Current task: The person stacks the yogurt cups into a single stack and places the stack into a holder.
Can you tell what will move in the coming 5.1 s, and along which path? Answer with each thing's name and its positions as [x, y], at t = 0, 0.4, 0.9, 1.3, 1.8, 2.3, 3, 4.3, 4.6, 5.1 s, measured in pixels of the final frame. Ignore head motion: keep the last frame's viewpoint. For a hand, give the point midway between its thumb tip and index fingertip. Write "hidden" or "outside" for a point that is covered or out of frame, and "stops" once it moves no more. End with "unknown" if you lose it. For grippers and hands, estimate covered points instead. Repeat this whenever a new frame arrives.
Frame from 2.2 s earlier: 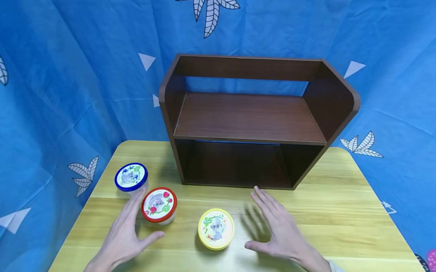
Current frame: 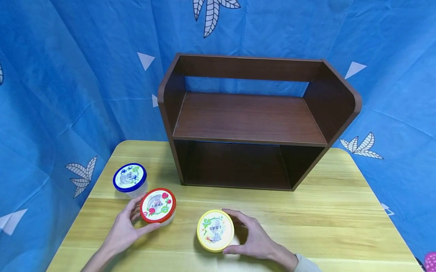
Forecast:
yogurt cup with red lid: [158, 208] [159, 208] [163, 205] [166, 203] [174, 204] [184, 204] [199, 210] [214, 220] stops
yogurt cup with yellow lid: [215, 230] [215, 231] [215, 231] [216, 231] [215, 230] [216, 230] [217, 233] [216, 248] stops
left hand: [156, 206] [157, 206] [160, 204] [163, 201] [172, 203] [181, 203] [197, 209] [211, 216] stops

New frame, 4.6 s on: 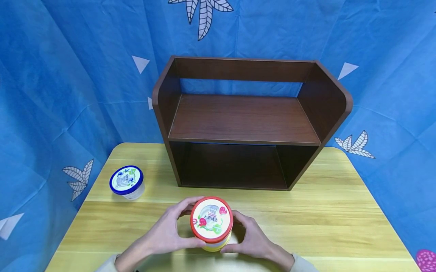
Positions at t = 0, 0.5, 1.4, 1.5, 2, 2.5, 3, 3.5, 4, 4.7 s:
left hand: [209, 218] [207, 216] [163, 199] [158, 196] [133, 190] [116, 186] [113, 184] [119, 182] [122, 182] [125, 183]

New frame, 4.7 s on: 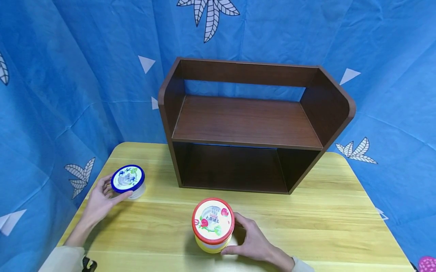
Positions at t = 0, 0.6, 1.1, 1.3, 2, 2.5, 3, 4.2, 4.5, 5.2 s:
yogurt cup with blue lid: [129, 181] [131, 182] [137, 183] [141, 184] [153, 187] [160, 187] [167, 189] [190, 197] [198, 201] [209, 206]
left hand: [126, 183] [127, 183] [134, 184] [137, 185] [149, 187] [156, 189] [161, 189] [183, 196] [190, 198] [202, 203]

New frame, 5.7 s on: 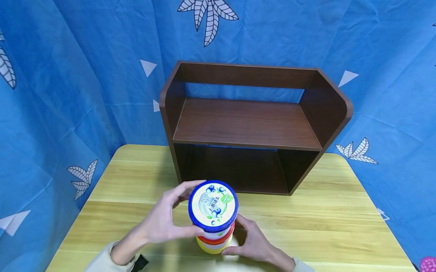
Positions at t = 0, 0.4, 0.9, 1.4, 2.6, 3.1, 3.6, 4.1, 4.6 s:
left hand: [207, 204] [209, 203] [209, 203] [202, 213] [206, 229] [211, 229] stops
right hand: [222, 231] [223, 230] [223, 230] [223, 230] [223, 231] [222, 230] [223, 230] [228, 232] [244, 223]

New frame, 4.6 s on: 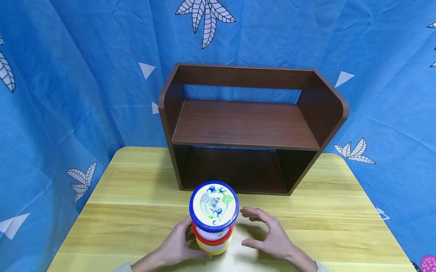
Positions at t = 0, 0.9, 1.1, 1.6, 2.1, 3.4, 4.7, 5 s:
yogurt cup with red lid: [213, 236] [213, 236] [213, 236] [213, 236] [213, 236] [214, 233] [224, 200] [227, 191]
yogurt cup with blue lid: [214, 208] [214, 208] [214, 208] [214, 208] [214, 208] [215, 205] [226, 162] [231, 151]
yogurt cup with yellow lid: [213, 252] [214, 251] [214, 251] [214, 251] [214, 251] [215, 248] [225, 217] [226, 208]
left hand: [212, 229] [212, 228] [212, 229] [212, 229] [212, 229] [213, 228] [222, 200] [224, 193]
right hand: [243, 223] [287, 185] [301, 174] [334, 145] [346, 123] [343, 109] stops

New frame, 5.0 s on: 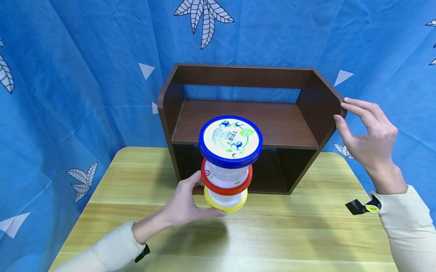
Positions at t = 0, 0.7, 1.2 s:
yogurt cup with red lid: [226, 190] [234, 159] [234, 141]
yogurt cup with blue lid: [230, 150] [240, 111] [241, 88]
yogurt cup with yellow lid: [225, 207] [232, 182] [232, 168]
left hand: [223, 192] [226, 168] [227, 153]

